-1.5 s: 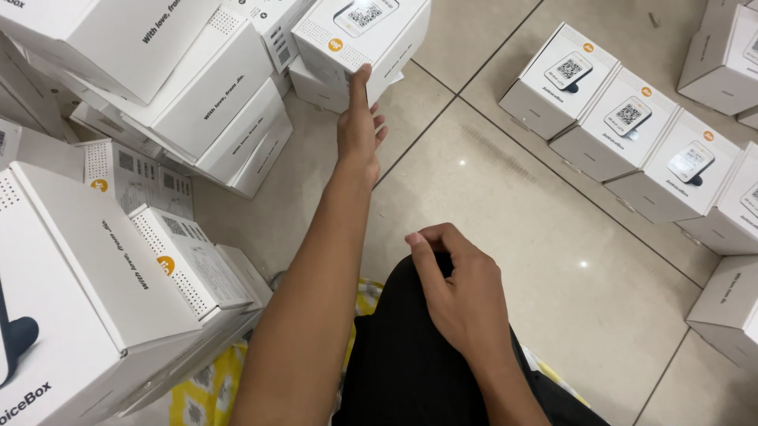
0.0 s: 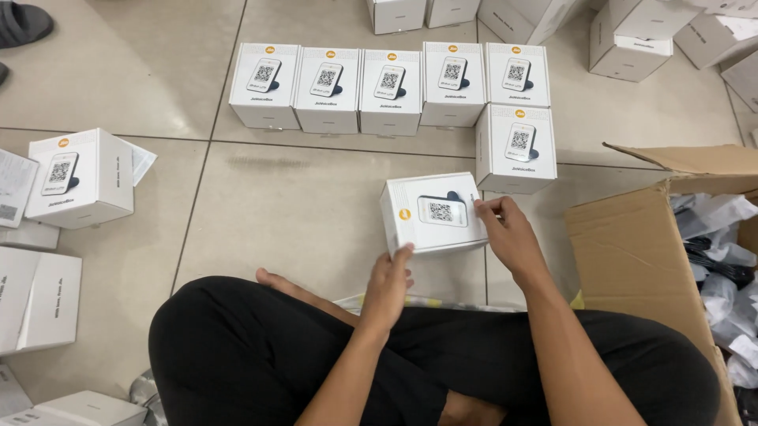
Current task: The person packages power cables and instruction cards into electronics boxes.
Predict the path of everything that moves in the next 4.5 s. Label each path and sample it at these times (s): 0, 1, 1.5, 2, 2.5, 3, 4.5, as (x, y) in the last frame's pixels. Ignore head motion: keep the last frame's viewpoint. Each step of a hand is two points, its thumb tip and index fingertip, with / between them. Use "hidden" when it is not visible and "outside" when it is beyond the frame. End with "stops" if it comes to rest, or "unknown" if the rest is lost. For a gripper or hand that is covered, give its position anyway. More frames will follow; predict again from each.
white JioVoiceBox box: (434, 214) (428, 218) (433, 216) (433, 213) (437, 211) (433, 193) (436, 211)
left hand: (414, 245)/(403, 258) (398, 253)/(385, 246) (400, 259)/(387, 246) (412, 260)/(391, 245) (404, 254)/(391, 241) (401, 242)/(391, 224) (375, 215)/(396, 214)
right hand: (479, 203)/(481, 207) (455, 248)/(462, 234) (461, 244)/(462, 241) (462, 242)/(460, 245) (466, 237)/(462, 233) (469, 232)/(467, 215) (456, 261)/(457, 217)

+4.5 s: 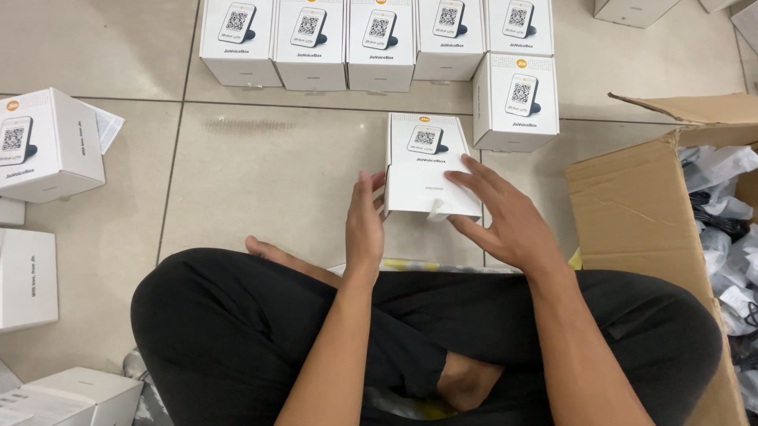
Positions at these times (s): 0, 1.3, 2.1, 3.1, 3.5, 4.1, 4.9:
white JioVoiceBox box: (430, 168) (438, 185) (439, 206) (433, 209) (434, 209) (445, 205) (445, 205)
left hand: (362, 177)/(384, 175) (400, 204)/(390, 190) (410, 249)/(388, 210) (410, 233)/(388, 206) (407, 225)/(393, 208) (512, 241)/(491, 198) outside
right hand: (451, 222)/(450, 174) (513, 155)/(514, 154) (524, 110)/(544, 88) (482, 172)/(501, 142) (477, 220)/(480, 191) (581, 251)/(581, 219) outside

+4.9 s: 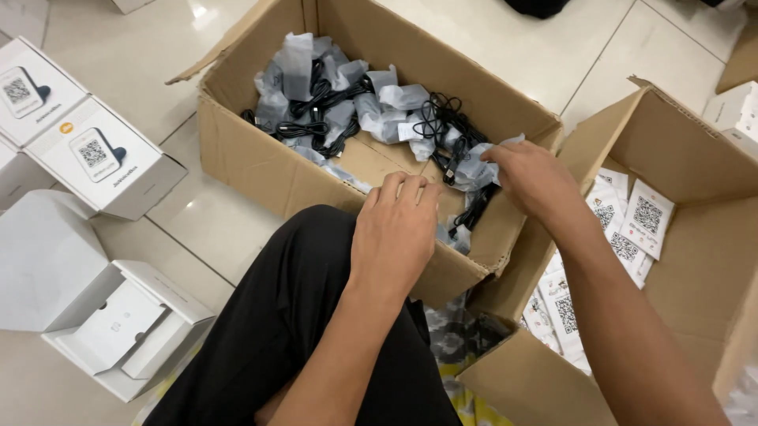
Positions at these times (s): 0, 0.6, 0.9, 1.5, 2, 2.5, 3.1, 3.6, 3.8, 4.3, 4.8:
white JioVoiceBox box: (124, 329) (124, 329) (124, 329) (124, 329) (124, 329) (124, 329) (124, 329) (115, 323) stops
coiled black cable: (474, 209) (482, 193) (484, 188) (423, 169) (112, 345) outside (72, 307) (57, 375) (27, 391) hidden hidden
plastic-wrapped power adapter: (506, 150) (511, 133) (519, 119) (483, 91) (235, 259) (17, 357) (87, 273) (52, 349) (47, 370) (87, 346) hidden
left hand: (433, 209)/(435, 189) (466, 203)/(467, 203) (483, 215)/(483, 206) (408, 186)/(420, 170) (82, 393)/(88, 333) outside (70, 364)/(58, 329) (68, 356)/(57, 349) (52, 353)/(44, 351) (52, 354)/(44, 350) (61, 356)/(52, 350)
right hand: (502, 169)/(488, 159) (464, 172)/(462, 153) (454, 131)/(474, 124) (480, 88)/(489, 85) (235, 256)/(219, 217) (14, 365)/(12, 333) (68, 278)/(89, 251) (55, 378)/(57, 333) (54, 398)/(49, 354) (124, 353)/(107, 332) (125, 345)/(105, 341)

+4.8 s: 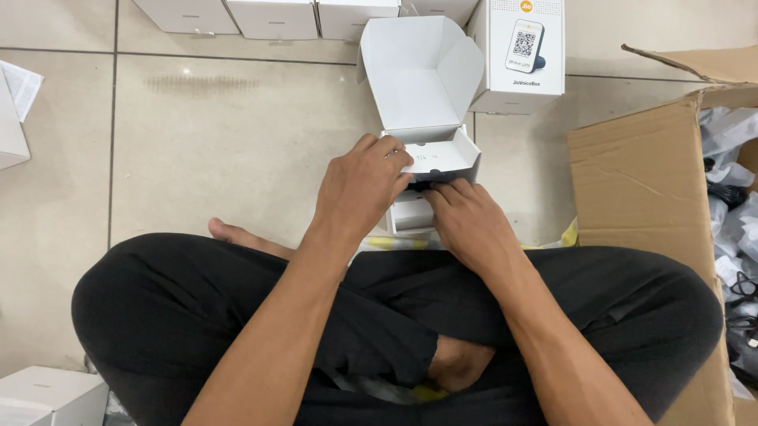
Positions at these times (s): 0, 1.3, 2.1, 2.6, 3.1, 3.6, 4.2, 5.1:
left hand: (407, 176)/(405, 166) (396, 224)/(374, 175) (389, 217)/(368, 167) (390, 218)/(367, 169) (387, 219)/(368, 167) (390, 216)/(370, 167) (390, 215)/(369, 165) (726, 343)/(716, 298)
right hand: (438, 210)/(428, 193) (436, 207)/(408, 150) (423, 197)/(424, 169) (429, 181)/(397, 149) (427, 182)/(395, 153) (420, 201)/(410, 155) (416, 193)/(410, 164) outside

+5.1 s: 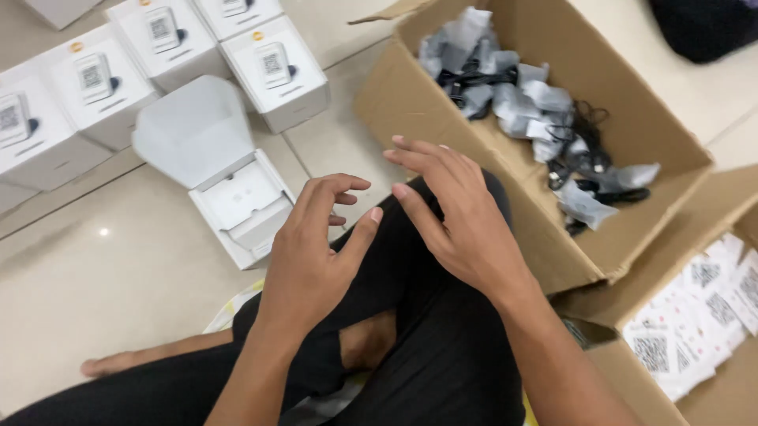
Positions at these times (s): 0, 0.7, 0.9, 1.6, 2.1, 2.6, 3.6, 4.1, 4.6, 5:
white JioVoiceBox box: (240, 205) (240, 205) (240, 205) (240, 205) (240, 205) (240, 205) (240, 205) (240, 205) (240, 205) (258, 231)
QR code instruction card: hidden (733, 300) (667, 306) (739, 291) (603, 306) (222, 233) (217, 227) (223, 226) (218, 228) (218, 238)
left hand: (378, 214)/(365, 187) (704, 277)/(708, 259) (705, 287)/(726, 262) (695, 292)/(710, 262) (569, 298)/(566, 279) (186, 244)/(196, 238) (229, 260)/(209, 239) (253, 250)/(222, 228) (218, 260)/(210, 228) (198, 247)/(162, 231)
right hand: (397, 194)/(392, 159) (737, 255)/(732, 244) (653, 316)/(680, 293) (744, 302)/(753, 298) (603, 310)/(599, 264) (275, 216)/(279, 155) (253, 236)/(251, 202) (252, 234)/(255, 197) (261, 207)/(255, 177) (256, 186)/(264, 170)

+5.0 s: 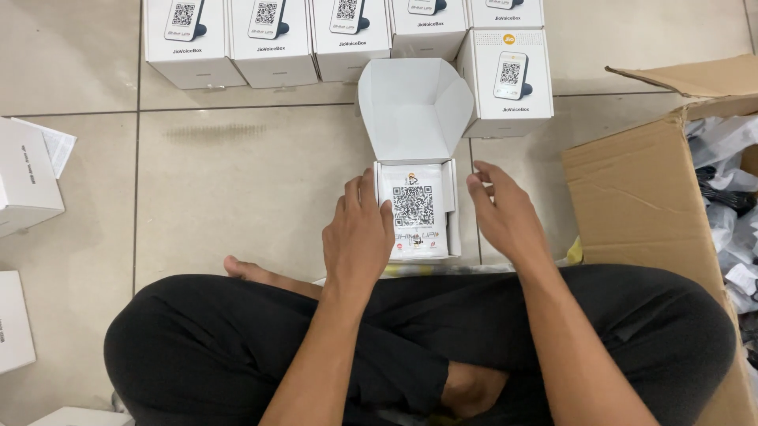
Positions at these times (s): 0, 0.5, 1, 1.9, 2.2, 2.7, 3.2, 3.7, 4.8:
white JioVoiceBox box: (416, 207) (410, 205) (420, 202) (425, 206) (418, 193) (414, 184) (414, 182) (416, 178) (426, 174)
left hand: (388, 206)/(366, 173) (378, 145)/(361, 133) (333, 140)/(386, 144) (402, 215)/(368, 182) (394, 219)/(350, 201) (393, 220)/(374, 228) (393, 219)/(370, 217) (392, 222)/(376, 208) (390, 197)/(373, 178)
right hand: (472, 179)/(478, 164) (480, 127)/(448, 137) (532, 138)/(486, 140) (471, 219)/(483, 195) (453, 222)/(477, 205) (438, 215)/(464, 226) (440, 218)/(458, 221) (445, 219)/(459, 203) (466, 190)/(473, 173)

